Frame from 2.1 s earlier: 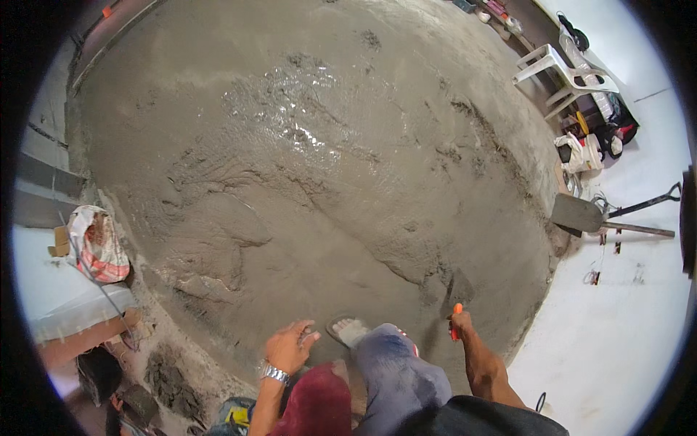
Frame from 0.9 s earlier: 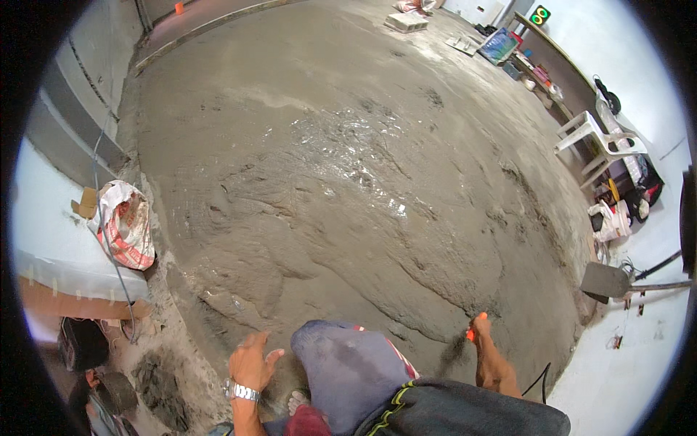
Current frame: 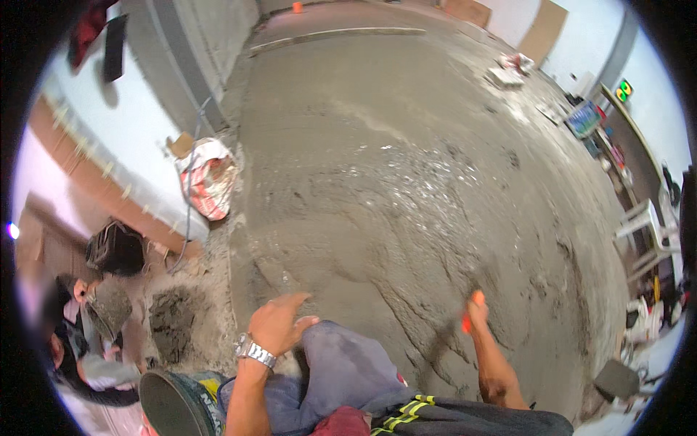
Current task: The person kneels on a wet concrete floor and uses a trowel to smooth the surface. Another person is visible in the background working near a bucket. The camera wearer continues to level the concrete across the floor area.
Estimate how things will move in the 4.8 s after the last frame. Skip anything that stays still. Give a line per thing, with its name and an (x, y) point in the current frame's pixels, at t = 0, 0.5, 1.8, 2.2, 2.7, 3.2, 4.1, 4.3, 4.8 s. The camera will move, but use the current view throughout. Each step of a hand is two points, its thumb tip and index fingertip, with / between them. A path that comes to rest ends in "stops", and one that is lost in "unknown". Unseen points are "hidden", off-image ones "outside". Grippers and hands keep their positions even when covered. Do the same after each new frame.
trowel with orange handle: (478, 292) (438, 319) (437, 323) (357, 268) (284, 226) (281, 211) (449, 339) (494, 401) (437, 352)
left hand: (315, 321)/(304, 298) (326, 325)/(318, 307) (314, 332)/(305, 312) (314, 330)/(305, 313) (307, 333)/(297, 317) (285, 332)/(274, 316) (287, 312)/(284, 290) (283, 305)/(280, 284) (308, 297)/(306, 279)
right hand: (471, 305)/(470, 303) (429, 322)/(430, 321) (428, 327)/(428, 327) (352, 277)/(352, 278) (283, 237)/(284, 237) (285, 235)/(289, 227) (446, 355)/(452, 349) (478, 407)/(486, 406) (432, 373)/(440, 369)

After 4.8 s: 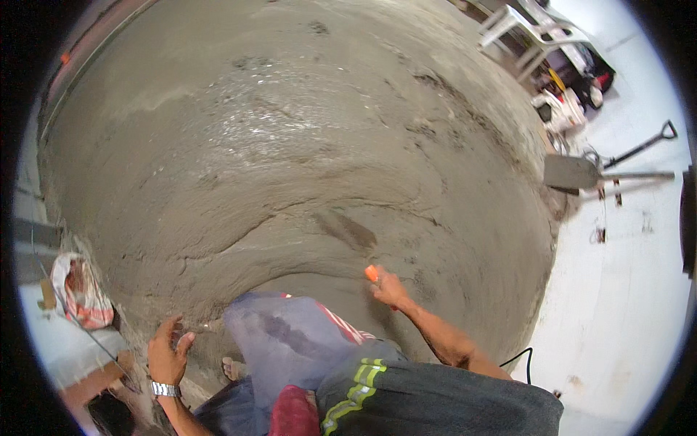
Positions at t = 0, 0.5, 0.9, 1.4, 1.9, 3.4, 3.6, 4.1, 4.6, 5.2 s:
trowel with orange handle: (363, 262) (448, 303) (473, 341) (461, 326) (451, 290) (277, 240) (360, 255) (197, 236) (400, 265) (241, 259)
left hand: (191, 338)/(177, 321) (192, 334)/(178, 320) (199, 317)/(185, 303) (206, 296)/(193, 286) (217, 296)/(204, 285) (201, 336)/(184, 323) (193, 344)/(174, 329) (195, 360)/(175, 344) (183, 360)/(164, 346) (182, 362)/(165, 348)
right hand: (375, 284)/(379, 274) (437, 307)/(440, 307) (454, 342)/(454, 342) (455, 340)/(455, 340) (437, 308)/(445, 304) (285, 267)/(290, 257) (340, 272)/(345, 266) (197, 259)/(203, 252) (404, 281)/(408, 281) (253, 279)/(258, 275)

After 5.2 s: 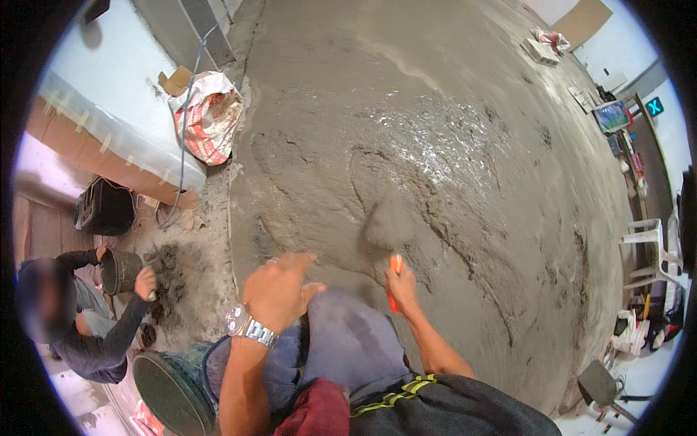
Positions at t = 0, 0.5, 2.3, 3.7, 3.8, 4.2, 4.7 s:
trowel with orange handle: (393, 250) (446, 247) (441, 249) (362, 272) (354, 273) (327, 220) (315, 249)
left hand: (321, 288)/(309, 260) (300, 288)/(287, 259) (244, 270)/(226, 247) (223, 320)/(205, 298) (221, 321)/(204, 299) (223, 326)/(204, 303) (223, 326)/(204, 305)
right hand: (388, 271)/(393, 271) (439, 269)/(439, 269) (440, 269)/(443, 271) (378, 272)/(387, 260) (370, 274)/(379, 268) (329, 218)/(341, 228) (319, 247)/(332, 251)

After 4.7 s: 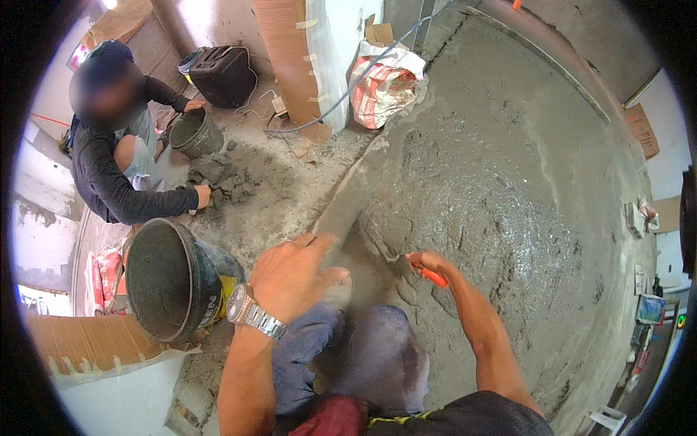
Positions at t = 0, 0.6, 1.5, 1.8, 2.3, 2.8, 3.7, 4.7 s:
trowel with orange handle: (403, 257) (420, 262) (437, 240) (436, 222) (390, 193) (393, 169) (447, 153) (480, 257)
left hand: (341, 275)/(330, 241) (333, 278)/(319, 247) (355, 278)/(350, 249) (361, 287)/(354, 251) (392, 312)/(387, 285) (420, 335)/(419, 321) (398, 308)/(399, 294) (414, 321)/(414, 288)
right hand: (408, 258)/(414, 268) (424, 253)/(427, 265) (442, 243)/(446, 253) (434, 222)/(434, 227) (403, 200)/(406, 203) (405, 175)/(408, 177) (446, 146)/(441, 159) (484, 262)/(486, 269)

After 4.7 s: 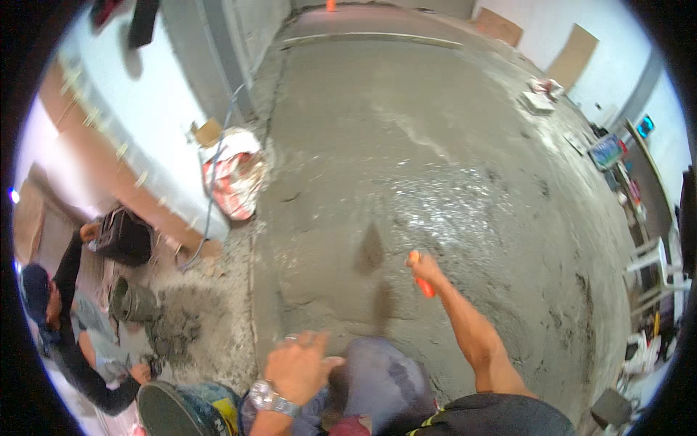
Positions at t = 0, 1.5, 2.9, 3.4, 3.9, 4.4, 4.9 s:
trowel with orange handle: (399, 259) (520, 323) outside outside outside outside outside
left hand: (340, 364)/(324, 340) (499, 348)/(503, 326) (496, 357)/(503, 353) (493, 366)/(498, 360) (480, 404)/(482, 404) outside outside
right hand: (405, 261)/(412, 264) (508, 343)/(514, 342) outside outside outside outside outside

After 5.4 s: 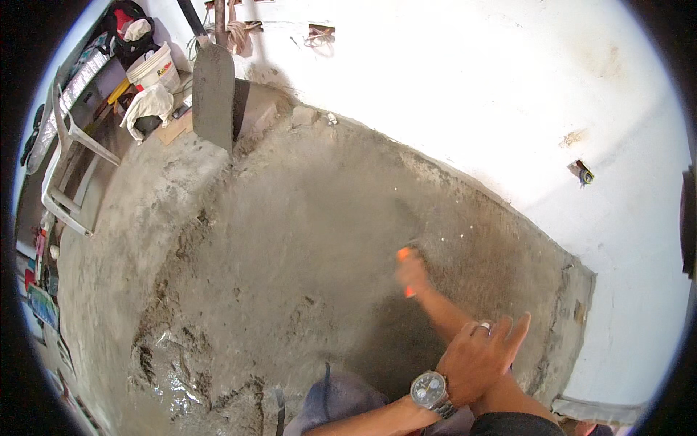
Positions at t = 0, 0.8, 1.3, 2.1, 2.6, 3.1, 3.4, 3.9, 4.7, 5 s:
trowel with orange handle: (405, 247) (367, 340) (319, 370) (445, 291) (468, 251) (396, 230) (321, 272) (437, 192) (300, 234) (312, 173)
left hand: (507, 349)/(523, 315) (531, 343)/(536, 322) (528, 341)/(530, 324) (532, 361)/(542, 337) (530, 355)/(538, 330) (523, 344)/(532, 313) (516, 326)/(516, 290) (432, 309)/(425, 277) (398, 286)/(386, 256) (350, 313)/(334, 284)
right hand: (400, 268)/(410, 260) (386, 357)/(389, 341) (363, 381)/(365, 370) (436, 312)/(444, 306) (456, 271)/(465, 263) (390, 255)/(400, 241) (341, 298)/(339, 284) (422, 207)/(434, 201) (323, 250)/(321, 235) (302, 197)/(311, 185)

